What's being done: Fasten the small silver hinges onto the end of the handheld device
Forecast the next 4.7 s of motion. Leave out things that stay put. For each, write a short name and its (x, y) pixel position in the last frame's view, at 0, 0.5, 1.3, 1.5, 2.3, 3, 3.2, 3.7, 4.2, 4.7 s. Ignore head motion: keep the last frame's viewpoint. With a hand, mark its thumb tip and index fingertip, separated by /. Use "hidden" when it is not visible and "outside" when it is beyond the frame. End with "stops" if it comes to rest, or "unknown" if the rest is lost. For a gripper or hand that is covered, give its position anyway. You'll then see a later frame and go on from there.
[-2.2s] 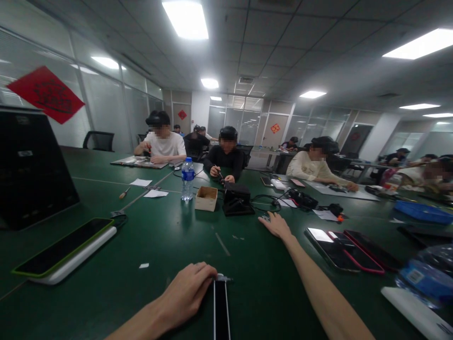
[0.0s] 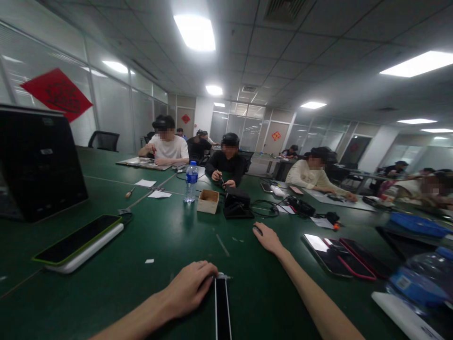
right hand: (255, 229)/(254, 225) (256, 229)/(255, 224) (273, 241)/(273, 243) (272, 246)/(273, 249) (235, 277)/(230, 276) (233, 282)/(230, 278) (233, 282)/(231, 279) (237, 285)/(231, 280) (237, 283)/(232, 278) (232, 287)/(227, 278)

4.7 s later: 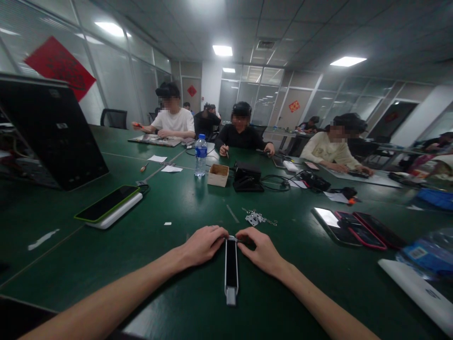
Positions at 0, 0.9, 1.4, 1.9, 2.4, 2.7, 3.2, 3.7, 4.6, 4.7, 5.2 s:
right hand: (240, 246)/(235, 239) (276, 222)/(273, 222) (276, 226)/(275, 228) (261, 232)/(257, 231) (241, 240)/(237, 241) (240, 241)/(238, 242) (239, 245)/(240, 243) (238, 249)/(237, 237) (258, 230)/(256, 225) (269, 222)/(266, 219) (279, 222)/(278, 224)

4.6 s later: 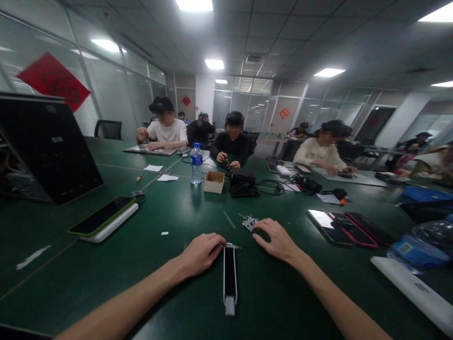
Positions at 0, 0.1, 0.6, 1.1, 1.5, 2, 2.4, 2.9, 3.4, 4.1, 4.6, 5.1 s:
left hand: (220, 248)/(226, 246) (220, 248)/(226, 246) (220, 247)/(226, 246) (220, 247)/(226, 246) (219, 249)/(225, 244) (225, 254)/(229, 253) (221, 251)/(224, 253) (214, 249)/(216, 249) (219, 248)/(222, 246) stops
right hand: (255, 235)/(253, 230) (265, 227)/(263, 224) (276, 226)/(275, 228) (275, 226)/(273, 225) (249, 242)/(241, 243) (234, 252)/(230, 253) (236, 251)/(232, 250) (244, 250)/(241, 250) (243, 249)/(240, 250) (243, 249)/(240, 252) (257, 227)/(255, 229) (297, 210)/(308, 207)

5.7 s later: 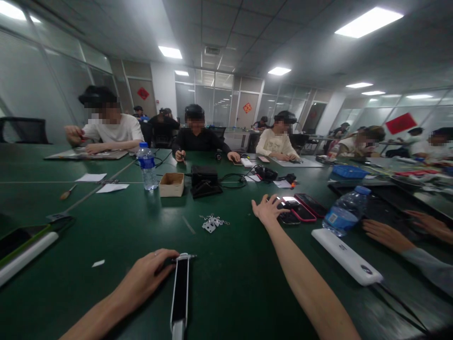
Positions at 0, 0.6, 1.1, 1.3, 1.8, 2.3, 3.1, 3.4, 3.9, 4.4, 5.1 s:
right hand: (255, 200)/(268, 195) (254, 200)/(267, 195) (253, 200)/(262, 194) (253, 200)/(262, 195) (253, 201)/(261, 195) (255, 200)/(268, 197) (254, 200)/(266, 195) (254, 201)/(262, 195) (254, 201)/(262, 196) (243, 200)/(243, 196) (219, 219)/(219, 219)

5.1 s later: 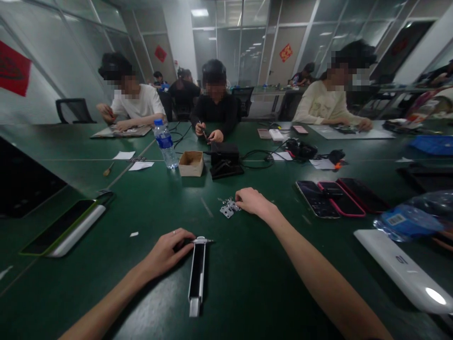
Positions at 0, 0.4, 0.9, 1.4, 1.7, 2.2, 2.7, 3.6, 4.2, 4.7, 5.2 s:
right hand: (237, 203)/(237, 203) (239, 203)/(237, 204) (239, 201)/(239, 201) (301, 199)/(313, 194) (309, 206)/(328, 202) (309, 205)/(327, 199) (309, 205)/(326, 200) (309, 206)/(326, 201) (309, 205)/(326, 199) (310, 205)/(324, 199) (307, 204)/(315, 199)

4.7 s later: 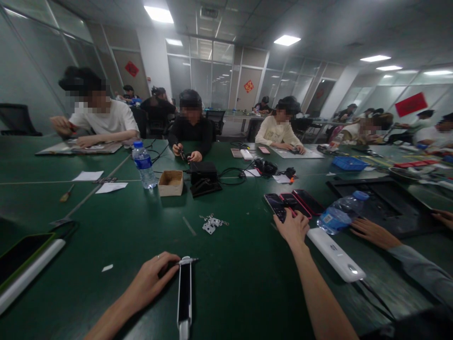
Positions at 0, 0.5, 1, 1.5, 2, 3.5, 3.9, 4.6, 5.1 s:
left hand: (177, 268)/(182, 264) (177, 267)/(182, 264) (175, 270)/(179, 265) (175, 273)/(179, 266) (175, 272)/(179, 266) (169, 272)/(174, 267) (171, 274)/(175, 270) stops
right hand: (277, 216)/(287, 209) (275, 215)/(280, 210) (228, 226)/(227, 225) (226, 224)/(224, 225) (218, 228)/(216, 229) (203, 259)/(200, 258) (199, 265)/(196, 266) stops

